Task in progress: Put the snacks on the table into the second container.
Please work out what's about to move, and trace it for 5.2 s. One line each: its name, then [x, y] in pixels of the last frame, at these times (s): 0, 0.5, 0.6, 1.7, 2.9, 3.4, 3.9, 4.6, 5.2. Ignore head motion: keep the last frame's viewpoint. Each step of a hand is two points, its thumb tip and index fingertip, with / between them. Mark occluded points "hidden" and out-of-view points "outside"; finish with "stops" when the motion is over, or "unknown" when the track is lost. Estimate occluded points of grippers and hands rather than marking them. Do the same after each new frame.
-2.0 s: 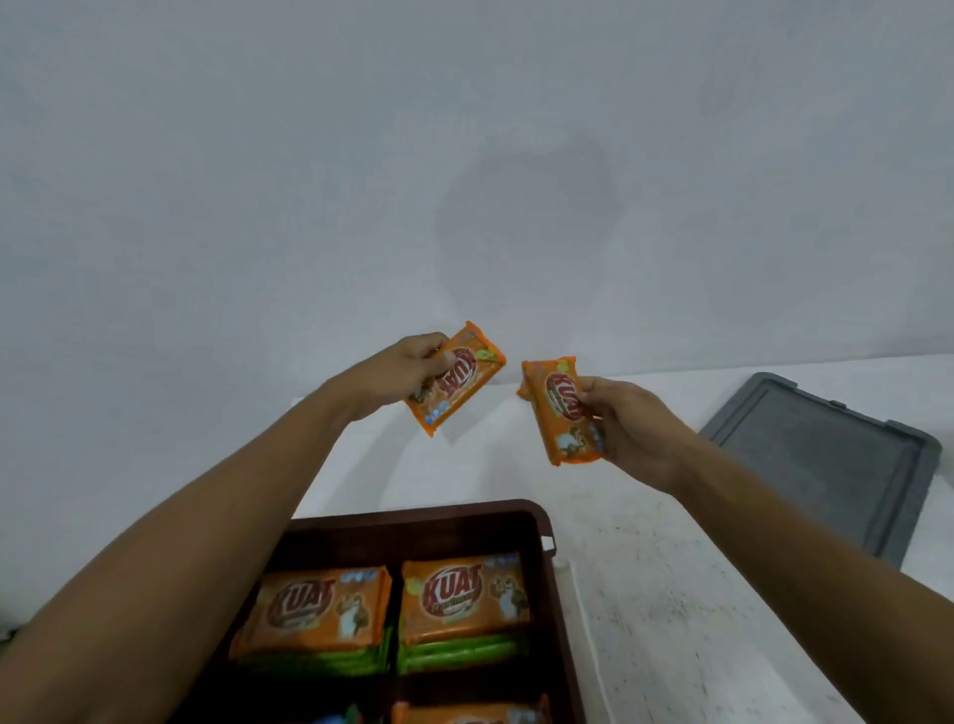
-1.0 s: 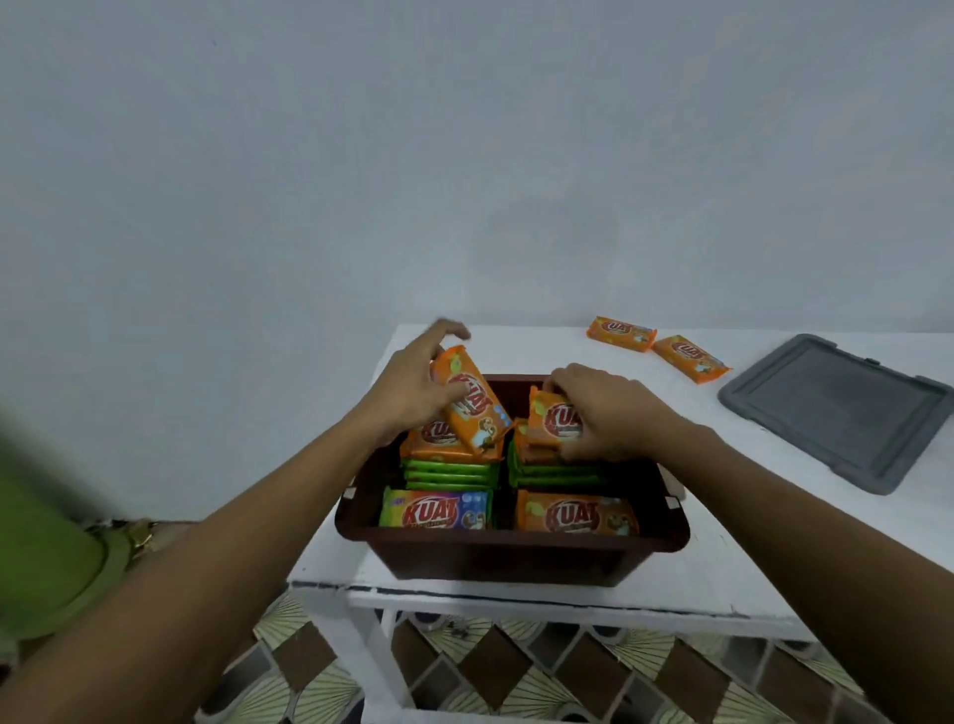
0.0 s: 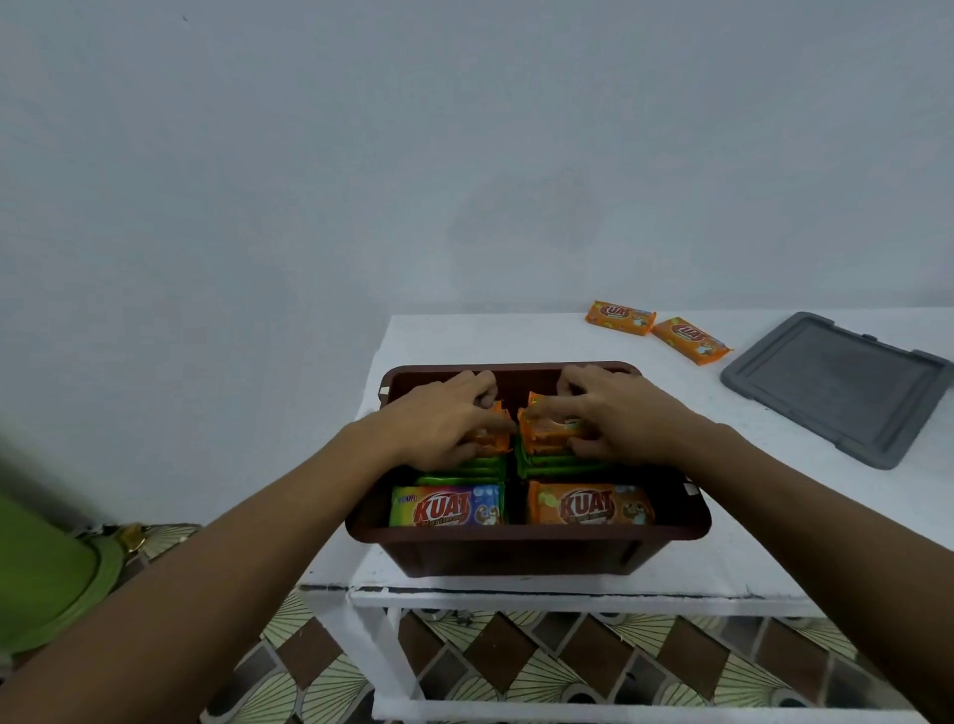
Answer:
orange KUAT snack pack: [480, 425] [479, 420] [480, 420] [453, 420] stops
orange KUAT snack pack: [620, 316] [620, 316] [620, 316] [620, 316] [620, 316] [631, 318] [611, 315] [506, 292] [463, 375]
orange KUAT snack pack: [690, 339] [690, 339] [690, 339] [690, 339] [690, 339] [684, 331] [670, 336] [608, 305] [590, 373]
left hand: [489, 448]/[518, 418] [486, 452]/[511, 432] [487, 451]/[510, 433] [482, 500]/[492, 482] [620, 330]/[619, 323] [615, 329]/[628, 301] [606, 333]/[614, 298] [510, 285]/[512, 272] [467, 368]/[478, 350]
right hand: [560, 440]/[526, 406] [552, 448]/[519, 427] [551, 450]/[520, 429] [548, 489]/[525, 475] [702, 357]/[704, 353] [682, 346]/[688, 328] [664, 358]/[681, 312] [612, 298]/[614, 271] [596, 367]/[585, 360]

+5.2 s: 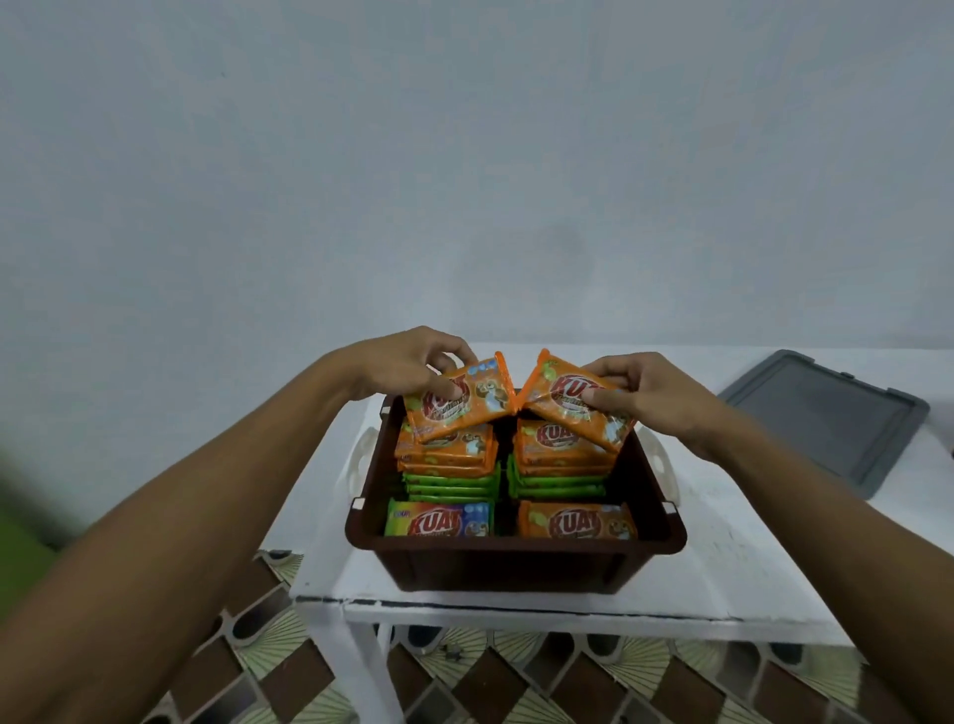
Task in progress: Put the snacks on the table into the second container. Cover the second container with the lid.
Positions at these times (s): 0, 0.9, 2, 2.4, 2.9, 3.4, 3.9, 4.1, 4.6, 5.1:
orange KUAT snack pack: [444, 445] [444, 445] [444, 445] [444, 445] [461, 446] [552, 418] stops
orange KUAT snack pack: [563, 440] [563, 440] [563, 440] [563, 440] [547, 437] [533, 434] [635, 422] stops
orange KUAT snack pack: [459, 397] [439, 517] stops
orange KUAT snack pack: [577, 399] [573, 519] [579, 522] [587, 521] stops
gray plastic lid: [820, 419] [820, 419] [820, 419] [820, 419] [820, 419] [820, 419] [820, 419] [820, 419] [820, 419] [843, 490]
brown plastic container: [514, 496] [514, 496] [514, 496] [514, 496] [514, 496] [514, 496] [535, 489] [590, 471] [665, 465] [665, 465]
left hand: [464, 390]/[474, 374] [473, 498]/[465, 505] [480, 488]/[474, 511] [487, 484]/[498, 495] [467, 450]/[469, 442] [441, 431]/[443, 424] [421, 395]/[424, 372] [489, 384]/[496, 369] [645, 376]/[640, 354] [888, 421]/[877, 406]
right hand: [581, 392]/[572, 386] [574, 502]/[562, 500] [535, 493]/[540, 507] [541, 492]/[532, 499] [521, 448]/[499, 452] [531, 457]/[507, 452] [650, 435]/[631, 385] [696, 418]/[690, 377] [801, 480]/[795, 452] [908, 544]/[929, 567]

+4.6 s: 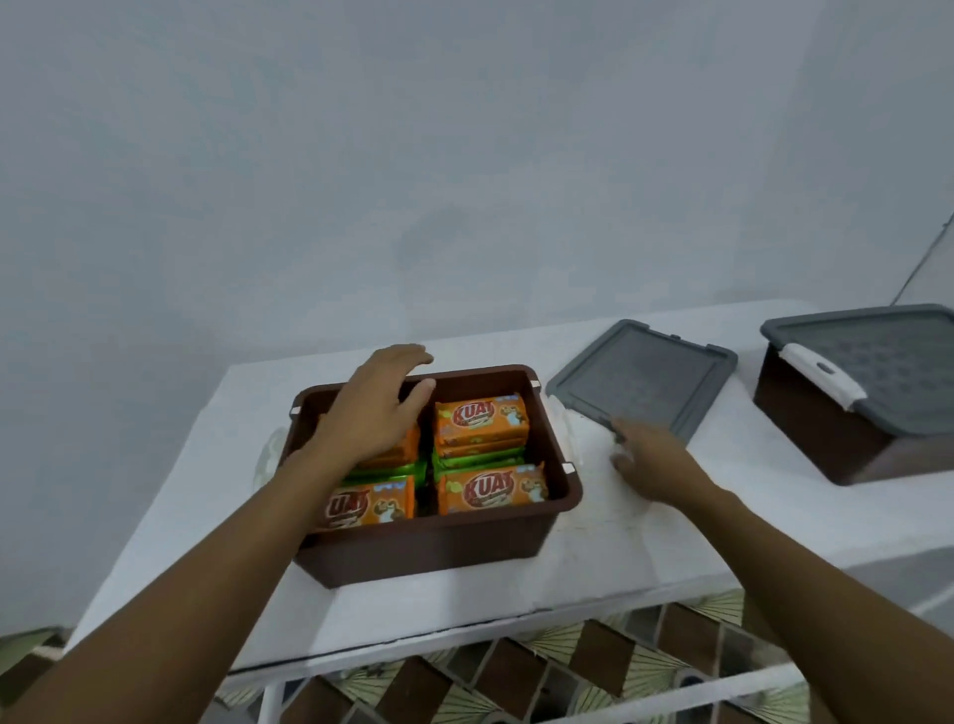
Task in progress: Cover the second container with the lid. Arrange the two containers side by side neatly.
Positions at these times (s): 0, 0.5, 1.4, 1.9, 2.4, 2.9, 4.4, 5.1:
gray plastic lid: [644, 384] [672, 448] [659, 412] [434, 418] [431, 441] [427, 442] [553, 398] [514, 314]
brown plastic container: [428, 481] [428, 481] [428, 481] [428, 481] [428, 481] [428, 481] [572, 481] [525, 371]
left hand: [430, 379]/[431, 355] [657, 390]/[655, 374] [605, 306]/[605, 301] [312, 385]/[303, 378] [298, 449]/[261, 416] [292, 441]/[297, 431] [481, 391]/[450, 373] [442, 313]/[442, 309]
right hand: [613, 452]/[612, 424] [697, 499]/[719, 515] [805, 466]/[802, 451] [541, 400]/[532, 395] [518, 411]/[564, 387] [516, 409]/[529, 399] [647, 371]/[633, 358] [593, 294]/[585, 301]

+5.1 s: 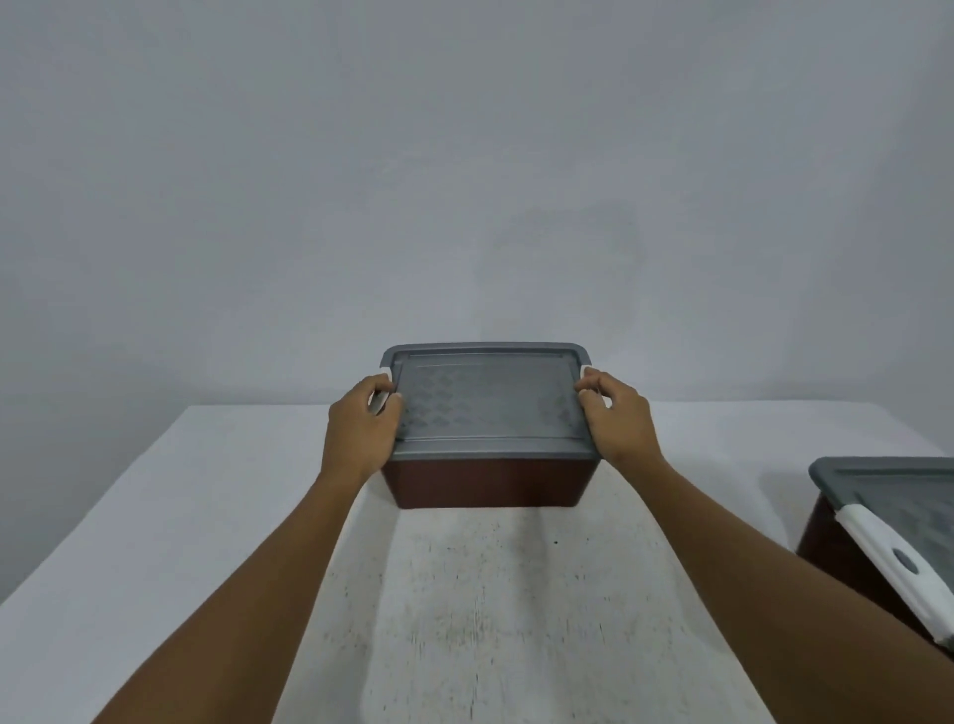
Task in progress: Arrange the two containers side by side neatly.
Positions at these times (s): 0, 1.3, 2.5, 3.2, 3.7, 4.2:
gray plastic lid: [489, 400] [482, 374] stops
brown plastic container: [489, 478] [474, 445] stops
brown container with gray lid: [891, 552] [891, 552] [735, 530] [693, 442] [663, 391] [669, 393]
left hand: [393, 394]/[397, 387] [659, 456]/[609, 398] [742, 516]/[675, 465] [709, 486]/[696, 457] [610, 408]/[623, 398] [613, 416]/[612, 389]
right hand: [587, 390]/[578, 396] [807, 449]/[786, 437] outside/[950, 570] [850, 491]/[820, 466] [789, 405]/[767, 402] [792, 414]/[771, 403]

